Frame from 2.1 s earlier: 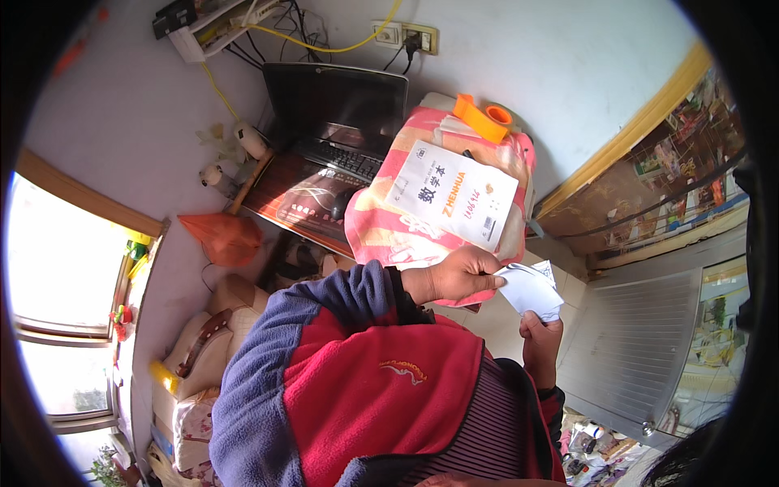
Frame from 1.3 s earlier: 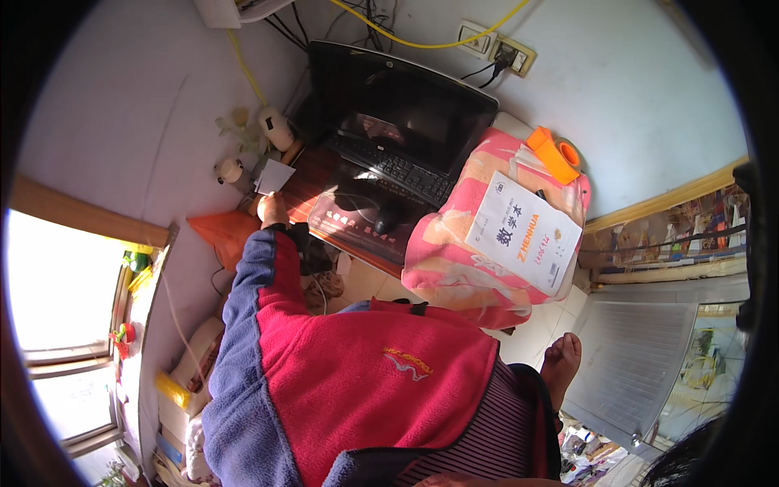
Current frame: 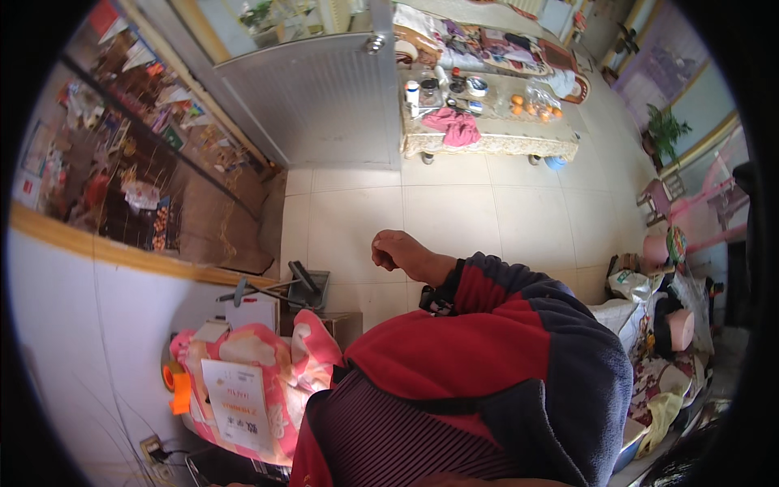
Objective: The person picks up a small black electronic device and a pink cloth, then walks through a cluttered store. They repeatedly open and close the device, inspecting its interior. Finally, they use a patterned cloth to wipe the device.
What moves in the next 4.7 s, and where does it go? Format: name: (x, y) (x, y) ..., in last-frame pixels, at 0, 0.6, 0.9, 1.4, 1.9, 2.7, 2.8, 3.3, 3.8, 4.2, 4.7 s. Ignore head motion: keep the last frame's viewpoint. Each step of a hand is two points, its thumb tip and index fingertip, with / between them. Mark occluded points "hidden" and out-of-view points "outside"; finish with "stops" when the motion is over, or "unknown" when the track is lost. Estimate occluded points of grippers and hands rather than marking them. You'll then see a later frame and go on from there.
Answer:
pink cloth: (453, 125) (453, 125) (453, 125) (453, 125) (447, 120) (463, 127) (469, 123) (503, 130) (488, 108) stops
left hand: (195, 469)/(187, 465) (247, 210)/(244, 202) (317, 136)/(315, 131) (345, 88)/(344, 84) (362, 50)/(355, 50) (347, 55)/(335, 54) (335, 53)/(328, 58) (338, 56)/(335, 53) (337, 59)/(334, 56) (342, 56)/(340, 49) (348, 55)/(343, 51)
right hand: (377, 244)/(376, 253) (502, 183)/(502, 189) (514, 162)/(512, 161) (480, 126)/(491, 117) (455, 120)/(464, 112) (470, 134)/(469, 126) (476, 130)/(475, 124) (508, 133)/(513, 133) (484, 124)/(490, 117) (470, 138)/(470, 137) (466, 132)/(467, 130)

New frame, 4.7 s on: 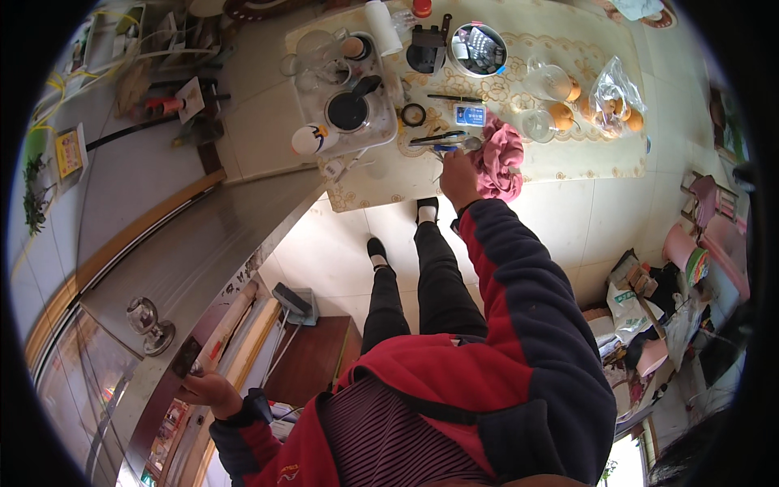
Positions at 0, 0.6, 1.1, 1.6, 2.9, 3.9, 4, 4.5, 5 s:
black pen: (436, 136) (421, 153) (421, 142) (449, 121) (375, 183) (454, 142) (456, 142) (406, 184) (361, 179)
metal bottle opener: (439, 153) hidden hidden (446, 148) (385, 211) (362, 212) (361, 213) (342, 246) (334, 259)
small blue tool: (446, 147) hidden hidden (453, 159) hidden (385, 165) stops
left hand: (180, 362)/(168, 359) (181, 360)/(165, 361) (180, 363)/(165, 361) (181, 353)/(167, 353) (379, 225)/(381, 206) (385, 238)/(386, 234) (385, 240)/(385, 235) (378, 264)/(373, 259) (370, 274)/(366, 270)
right hand: (445, 167)/(448, 160) (437, 151)/(437, 147) (441, 151)/(438, 142) (447, 147)/(437, 135) (391, 183)/(374, 191) (445, 154)/(447, 158) (447, 155)/(451, 157) (420, 181)/(418, 178) (376, 169)/(371, 163)

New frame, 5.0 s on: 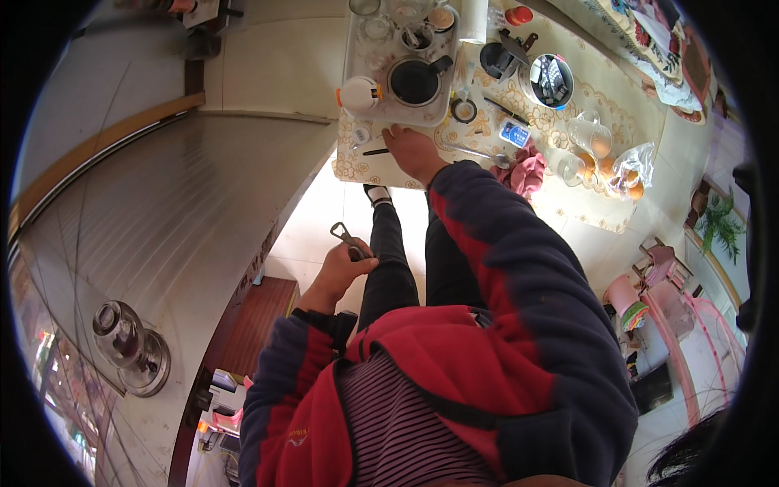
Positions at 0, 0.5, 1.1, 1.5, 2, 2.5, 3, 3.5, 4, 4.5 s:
black pen: (379, 152) (426, 132) (505, 101) (549, 87) (504, 133) (473, 165) (580, 105) (525, 127) (507, 135) (551, 98)
black pen: (505, 111) (505, 111) (493, 99) (550, 87) (505, 133) (474, 166) (581, 105) (526, 126) (512, 130) (553, 98)
white pen: (469, 83) (469, 83) (531, 82) (566, 84) (527, 130) (506, 166) (601, 106) (540, 121) (526, 128) (566, 100)
metal bottle opener: (347, 240) (351, 240) (370, 224) (378, 210) (417, 180) (459, 178) (570, 100) hidden hidden hidden
small blue-labelled box: (514, 134) (514, 134) (514, 134) (514, 134) (514, 134) (514, 134) (514, 134) (514, 134) (515, 130) (552, 91)
left hand: (375, 262)/(369, 256) (378, 262)/(373, 257) (396, 250)/(390, 244) (404, 237)/(398, 232) (420, 214)/(411, 202) (444, 209)/(443, 198) (417, 208)/(421, 200) (409, 214)/(413, 207) (400, 222)/(405, 215) (396, 225)/(401, 218)
right hand: (398, 146)/(395, 139) (445, 134)/(443, 130) (504, 111)/(505, 106) (542, 92)/(550, 98) (493, 139)/(493, 139) (461, 183)/(464, 184) (566, 102)/(562, 106) (521, 138)/(532, 130) (505, 144)/(522, 135) (540, 100)/(544, 121)

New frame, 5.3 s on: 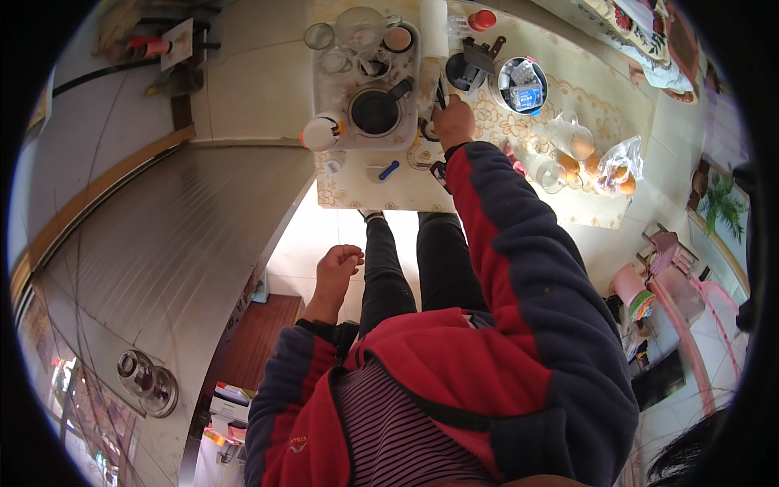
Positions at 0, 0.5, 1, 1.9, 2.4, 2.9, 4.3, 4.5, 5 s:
black pen: (441, 97) (476, 119) (509, 111) (452, 75) (440, 58) (440, 61) (360, 243) (338, 240) (339, 251)
black pen: (442, 95) (477, 116) (510, 111) (453, 75) (442, 58) (442, 60) (372, 244) (346, 240) (347, 252)
white pen: (446, 91) (484, 109) (476, 97) (459, 74) (448, 55) (447, 57) (377, 240) (356, 242) (350, 242)
clear toothpick packet: (427, 95) (427, 95) (427, 95) (440, 67) (411, 42) (403, 46) (419, 55) stops
right hand: (433, 107)/(447, 102) (460, 121)/(460, 121) (508, 103)/(509, 107) (444, 88)/(451, 87) (429, 70)/(437, 67) (428, 73)/(436, 68) (380, 257)/(372, 271) (400, 197)/(397, 194) (430, 144)/(432, 123)

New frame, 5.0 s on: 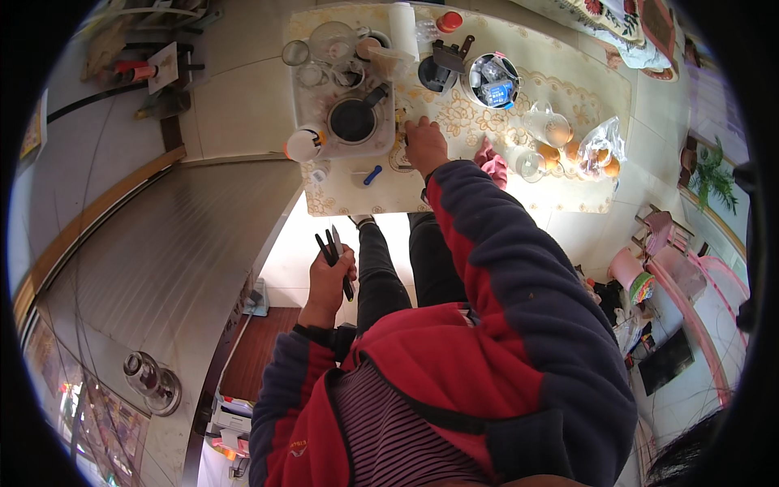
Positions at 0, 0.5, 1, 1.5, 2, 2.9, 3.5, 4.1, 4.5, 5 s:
pink cloth: (491, 166) (491, 166) (491, 166) (491, 166) (491, 166) (486, 197) (477, 141) (421, 126) (426, 148) (409, 150)
black pen: (330, 256) (338, 247) (363, 244) (345, 251) (332, 252) (339, 250) (331, 256) (332, 261) (337, 256) (363, 237)
black pen: (337, 256) (341, 247) (367, 244) (349, 254) (336, 253) (342, 254) (334, 259) (335, 263) (340, 258) (366, 240)
white pen: (340, 246) (345, 241) (349, 243) (353, 245) hidden hidden hidden hidden hidden (370, 269)
black tape roll: (410, 131) (387, 223) (380, 243) (366, 247) (355, 249) (360, 253) (351, 258) (351, 262) (353, 258) (374, 243)
long metal spoon: (409, 167) (409, 167) (409, 167) (431, 168) (446, 206) (506, 67) stops
left hand: (349, 253)/(347, 251) (366, 255)/(358, 244) (378, 256)/(374, 252) (365, 254)/(361, 253) (359, 254)/(346, 247) (360, 258)/(352, 250) (351, 262)/(343, 256) (351, 267)/(344, 261) (356, 261)/(350, 258) (379, 247)/(376, 244)
right hand: (410, 147)/(411, 126) (385, 213)/(376, 214) (385, 223)/(386, 225) (454, 166)/(460, 165) (433, 202)/(435, 204) (487, 146)/(496, 141) (461, 138)/(490, 124) (417, 125)/(418, 99) (437, 158)/(427, 138) (426, 173)/(416, 156)

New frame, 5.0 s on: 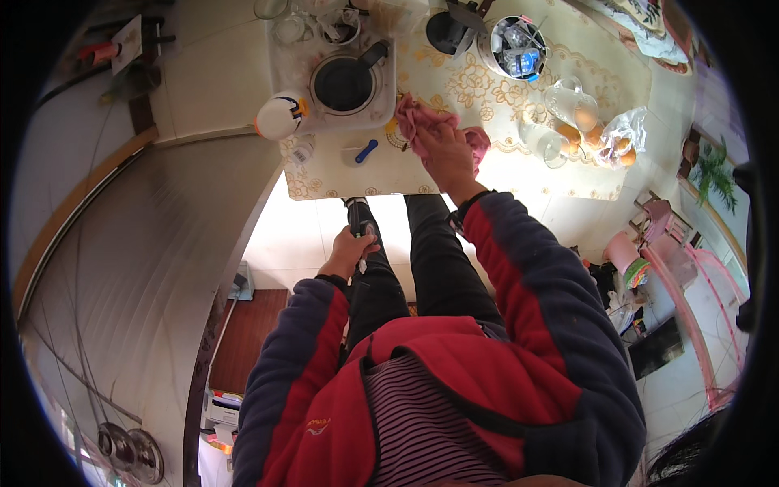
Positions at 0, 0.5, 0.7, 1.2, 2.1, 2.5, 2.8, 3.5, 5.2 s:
pink cloth: (436, 129) (415, 130) (388, 158) (352, 225) outside outside outside (338, 255) hidden
black pen: (354, 222) (363, 214) (375, 215) (349, 251) (276, 358) (285, 426) (304, 460) (268, 433) (141, 418)
black pen: (358, 224) (366, 215) (380, 217) (353, 251) (276, 353) (281, 425) (301, 460) (267, 431) (143, 419)
white pen: (363, 258) (381, 234) (389, 223) (370, 260) (315, 364) (310, 424) (319, 458) hidden hidden
black tape roll: (368, 230) (378, 213) (377, 210) (375, 204) (292, 341) (284, 419) (298, 458) (272, 421) (130, 413)
left hand: (372, 233)/(368, 228) (383, 214)/(378, 210) (386, 202)/(382, 195) (374, 214)/(379, 204) (299, 355)/(292, 343) (293, 423)/(285, 417) (307, 460)/(298, 456) (270, 423)/(271, 419) (142, 419)/(138, 414)
right hand: (430, 149)/(419, 128) (428, 158)/(418, 138) (409, 187)/(396, 176) (381, 235)/(370, 228) (405, 279)/(370, 266) (294, 402)/(286, 380) (277, 430)/(274, 422) (429, 166)/(436, 158) (129, 416)/(132, 411)

